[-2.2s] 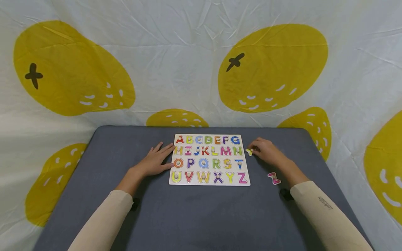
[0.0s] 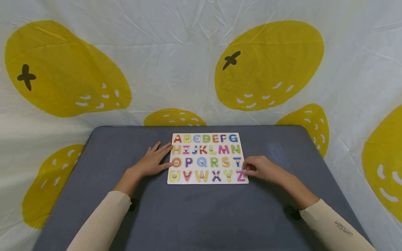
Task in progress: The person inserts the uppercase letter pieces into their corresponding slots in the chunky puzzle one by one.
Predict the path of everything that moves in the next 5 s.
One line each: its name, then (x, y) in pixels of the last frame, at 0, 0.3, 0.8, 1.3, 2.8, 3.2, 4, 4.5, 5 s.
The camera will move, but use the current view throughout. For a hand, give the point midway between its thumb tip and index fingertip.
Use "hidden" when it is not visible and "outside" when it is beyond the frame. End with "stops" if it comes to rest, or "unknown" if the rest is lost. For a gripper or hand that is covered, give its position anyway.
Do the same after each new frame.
pink letter Z puzzle piece: (273, 177) (273, 177) (272, 175) (269, 173) (241, 177) stops
right hand: (248, 174) (266, 170) (277, 176) (272, 175) (242, 178) (243, 177) (251, 163) (258, 144) (252, 139)

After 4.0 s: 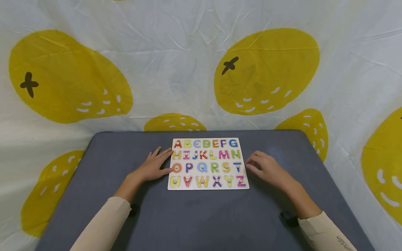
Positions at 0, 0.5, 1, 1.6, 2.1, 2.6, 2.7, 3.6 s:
left hand: (176, 161) (172, 149) (170, 145) (175, 151) (177, 158) unknown
right hand: (251, 167) (258, 148) (252, 144) (244, 147) (246, 156) (254, 156) (253, 156) (247, 158)

